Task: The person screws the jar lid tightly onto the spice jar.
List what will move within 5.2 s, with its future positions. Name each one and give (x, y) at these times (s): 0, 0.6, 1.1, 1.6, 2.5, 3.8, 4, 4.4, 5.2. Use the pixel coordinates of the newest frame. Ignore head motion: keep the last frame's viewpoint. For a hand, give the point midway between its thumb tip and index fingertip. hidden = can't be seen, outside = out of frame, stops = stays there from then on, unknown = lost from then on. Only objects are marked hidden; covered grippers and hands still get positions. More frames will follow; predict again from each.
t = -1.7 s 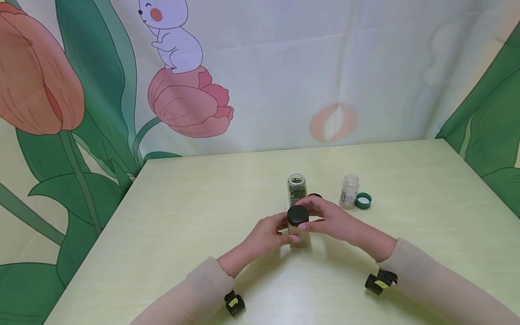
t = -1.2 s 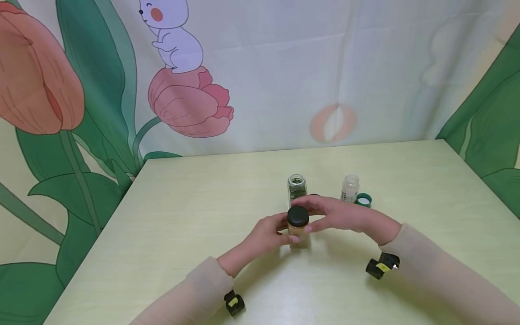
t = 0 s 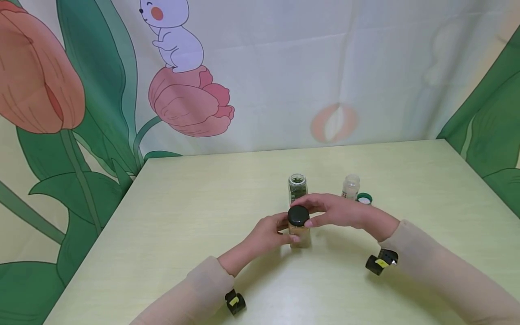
spice jar of tan powder: (300, 235) (300, 235) (300, 235) (300, 235) (300, 235) (299, 234) (298, 234) (294, 233) (278, 229)
black screw lid of the tan spice jar: (298, 215) (298, 214) (299, 214) (298, 215) (298, 215) (298, 215) (296, 215) (292, 214) (275, 210)
left hand: (290, 220) (290, 220) (290, 220) (290, 221) (290, 220) (290, 221) (289, 222) (286, 220) (271, 217)
right hand: (288, 210) (289, 211) (288, 211) (288, 210) (287, 210) (304, 215) (308, 221) (312, 227) (316, 232)

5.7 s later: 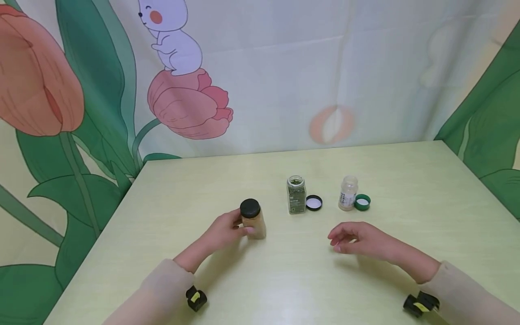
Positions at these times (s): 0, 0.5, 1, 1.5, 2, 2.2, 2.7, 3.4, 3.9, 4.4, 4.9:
spice jar of tan powder: (254, 226) (243, 223) (236, 220) (227, 215) (216, 210) (212, 209) (205, 205) (200, 203) stops
black screw lid of the tan spice jar: (249, 208) (238, 205) (231, 203) (220, 198) (210, 193) (206, 192) (197, 189) stops
left hand: (249, 213) (239, 211) (232, 208) (225, 205) (214, 202) (211, 201) (205, 198) (201, 196) (193, 194) (190, 211) (233, 219)
right hand: (316, 235) (318, 236) (319, 237) (320, 237) (320, 238) (319, 237) (320, 238) (319, 239) (321, 236) (329, 230) (346, 227)

